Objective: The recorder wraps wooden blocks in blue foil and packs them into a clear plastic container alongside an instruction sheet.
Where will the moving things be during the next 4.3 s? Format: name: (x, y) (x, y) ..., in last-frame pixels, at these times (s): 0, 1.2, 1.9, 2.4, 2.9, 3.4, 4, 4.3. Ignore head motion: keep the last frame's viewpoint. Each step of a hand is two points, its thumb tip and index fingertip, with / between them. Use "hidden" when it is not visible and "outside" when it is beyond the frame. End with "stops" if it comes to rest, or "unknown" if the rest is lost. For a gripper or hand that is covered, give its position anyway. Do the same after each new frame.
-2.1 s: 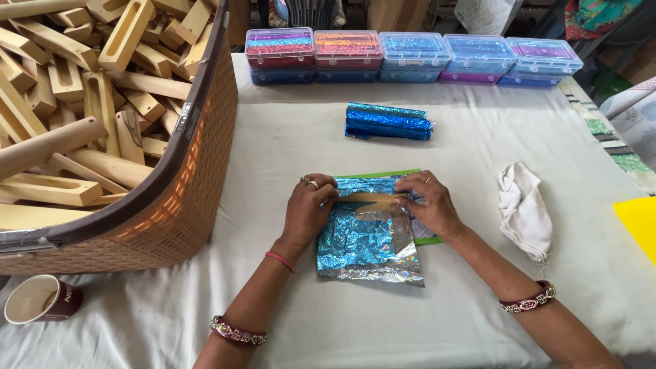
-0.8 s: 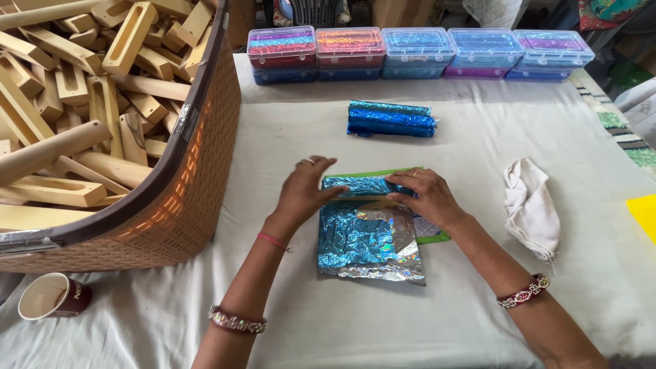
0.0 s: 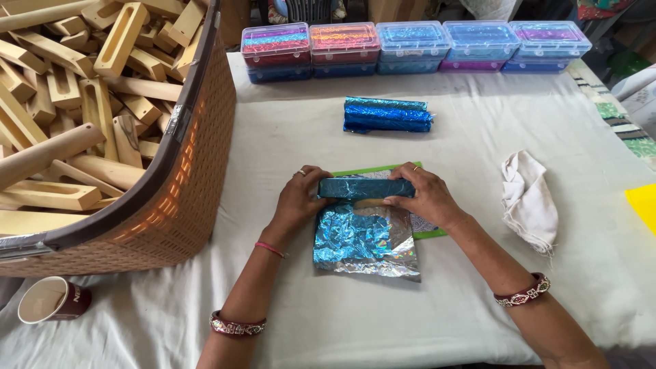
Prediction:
left hand: (332, 203)/(329, 176) (344, 203)/(335, 178) (322, 201)/(318, 162) (334, 197)/(335, 179) (333, 201)/(336, 182) (328, 213)/(330, 181) stops
right hand: (383, 203)/(394, 178) (383, 213)/(389, 183) (388, 206)/(391, 181) (385, 207)/(389, 182) (386, 202)/(385, 186) (383, 217)/(383, 189) (384, 198)/(382, 184) (382, 202)/(381, 184)

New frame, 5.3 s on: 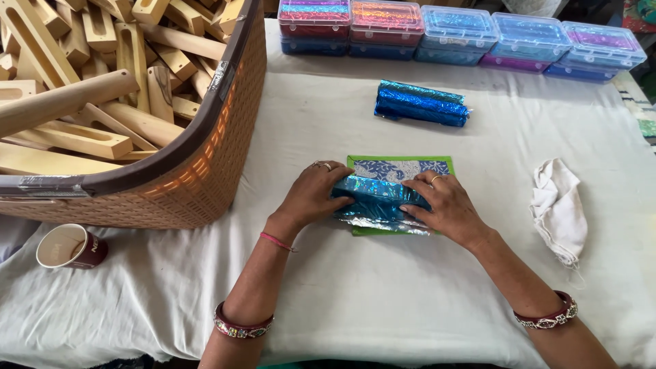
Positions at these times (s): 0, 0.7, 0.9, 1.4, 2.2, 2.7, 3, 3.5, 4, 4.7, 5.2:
light blue foil wrapper: (378, 202) (378, 198) (379, 201) (376, 198) (379, 200) (382, 202) (385, 201) (384, 200) (390, 204) (392, 201) (417, 132)
left hand: (352, 200)/(351, 172) (343, 197)/(343, 171) (336, 208)/(338, 158) (351, 196)/(343, 175) (348, 204)/(343, 181) (344, 206)/(343, 185) (326, 200)/(328, 184) (342, 189)/(332, 196) (367, 206)/(364, 169) (372, 209)/(364, 165) (363, 191)/(350, 155)
right hand: (403, 211)/(405, 184) (402, 206)/(398, 186) (398, 211)/(397, 188) (395, 217)/(402, 186) (399, 218)/(403, 194) (403, 227)/(404, 194) (413, 225)/(408, 193) (412, 225)/(408, 194) (413, 226)/(408, 195) (410, 221)/(401, 188) (441, 152)/(438, 126)

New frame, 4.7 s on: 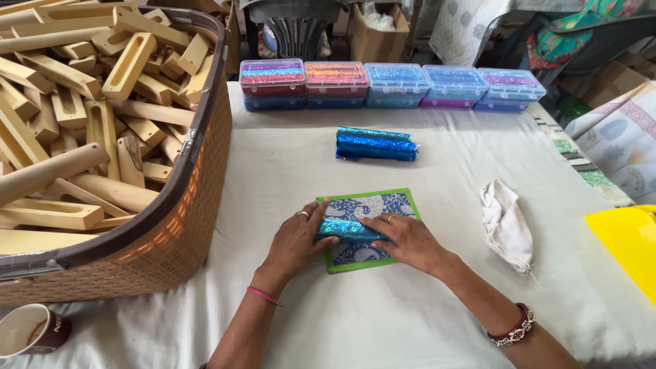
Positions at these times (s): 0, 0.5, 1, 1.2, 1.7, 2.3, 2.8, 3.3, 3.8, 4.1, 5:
light blue foil wrapper: (353, 230) (371, 164) (374, 156) (373, 157) (377, 157) (375, 150) stops
clear plastic container: hidden hidden hidden hidden hidden hidden hidden outside outside (636, 307) (376, 223)
left hand: (336, 239)/(325, 199) (327, 224)/(311, 191) (323, 230)/(315, 199) (322, 230)/(316, 203) (321, 228)/(315, 204) (313, 227)/(312, 206) (305, 218)/(300, 197) (310, 224)/(306, 203) (312, 222)/(310, 200) (313, 220)/(310, 202) (349, 272)/(334, 190)
right hand: (373, 247)/(361, 217) (394, 180)/(388, 157) (396, 171)/(393, 149) (395, 170)/(392, 149) (359, 180)/(359, 169) (402, 247)/(395, 225) (636, 341)/(637, 327) outside outside outside (471, 178)/(479, 162)

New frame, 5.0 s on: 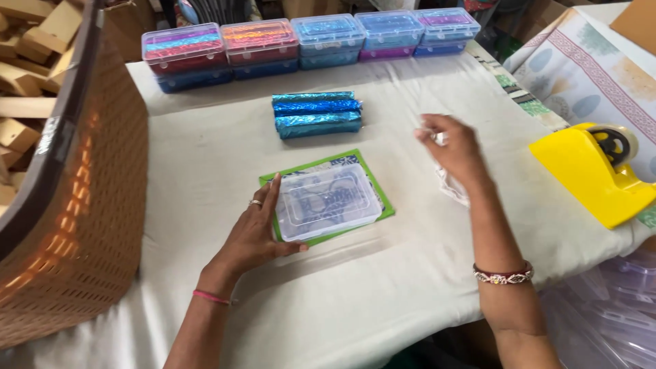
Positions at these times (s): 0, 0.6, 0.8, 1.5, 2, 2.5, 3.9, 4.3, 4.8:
white cloth: (449, 180) (455, 177) (449, 162) (332, 183) (298, 222) (345, 174) (324, 211) (329, 180) (315, 218)
left hand: (307, 256)/(278, 174) (308, 258)/(281, 173) (308, 256)/(274, 173) (311, 249)/(262, 175) (308, 245)/(264, 175) (310, 245)/(262, 175) (307, 241)/(257, 175) (313, 240)/(256, 175) (310, 238)/(264, 178)
right hand: (417, 138)/(423, 121) (441, 166)/(454, 135) (442, 145)/(444, 127) (307, 193)/(306, 168) (309, 240)/(291, 220) (335, 170)/(328, 157) (297, 224)/(282, 205) (327, 178)/(317, 170) (316, 218)/(297, 204)

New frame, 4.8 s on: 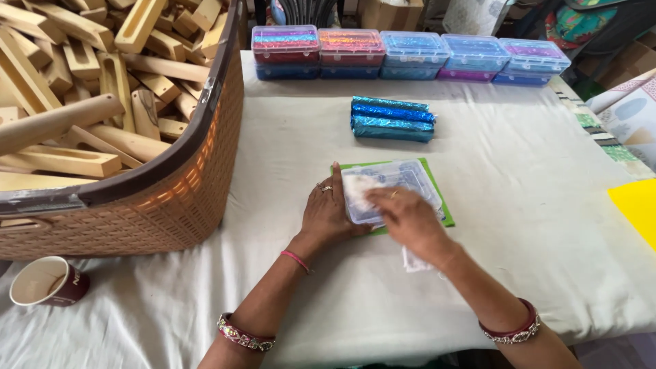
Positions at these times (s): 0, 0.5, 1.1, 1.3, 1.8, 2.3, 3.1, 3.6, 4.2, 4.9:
clear plastic container: (390, 192) (388, 191) (389, 192) (388, 190) (384, 193) (385, 192) (392, 188) (387, 193) (384, 184) (382, 176)
white cloth: (384, 210) (402, 192) (418, 191) (403, 202) (422, 187) (435, 218) (387, 190) (425, 194) (430, 200) (404, 154)
left hand: (371, 230)/(339, 167) (375, 231)/(332, 165) (374, 233)/(334, 166) (370, 232)/(352, 176) (374, 233)/(332, 167) (373, 231)/(332, 166) (363, 224)/(338, 171) (375, 231)/(336, 162) (365, 186)/(338, 169) (379, 208)/(363, 183)
right hand: (383, 211)/(368, 195) (377, 197)/(362, 179) (387, 194)/(369, 178) (380, 213)/(360, 202) (394, 185)/(379, 175) (416, 192)/(400, 185) (351, 200)/(341, 175) (405, 166)/(407, 154) (426, 151)/(424, 160) (400, 170)/(396, 152)

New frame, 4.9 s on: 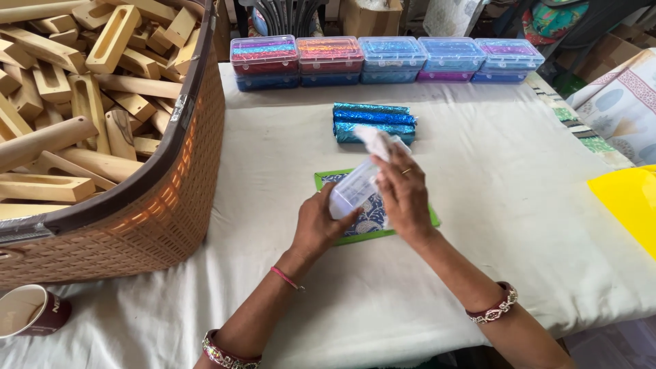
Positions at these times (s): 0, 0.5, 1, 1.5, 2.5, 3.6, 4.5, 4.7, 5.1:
clear plastic container: (364, 181) (364, 167) (358, 178) (350, 177) (362, 175) (330, 167) (318, 164) (310, 163) (333, 129)
white cloth: (383, 159) (338, 186) (395, 159) (346, 167) (399, 141) (368, 164) (368, 173) (351, 184) (360, 193)
left hand: (361, 214)/(345, 188) (347, 211)/(337, 185) (357, 209)/(342, 185) (307, 174)/(323, 177) (350, 212)/(341, 184) (302, 175)/(317, 176) (304, 180)/(324, 179) (310, 186)/(334, 183) (323, 179)/(301, 164)
right hand: (381, 175)/(376, 157) (346, 201)/(333, 180) (394, 154)/(394, 133) (343, 204)/(341, 170) (396, 153)/(399, 133) (365, 182)/(368, 151) (354, 192)/(357, 173) (346, 205)/(343, 190) (365, 222)/(364, 213)

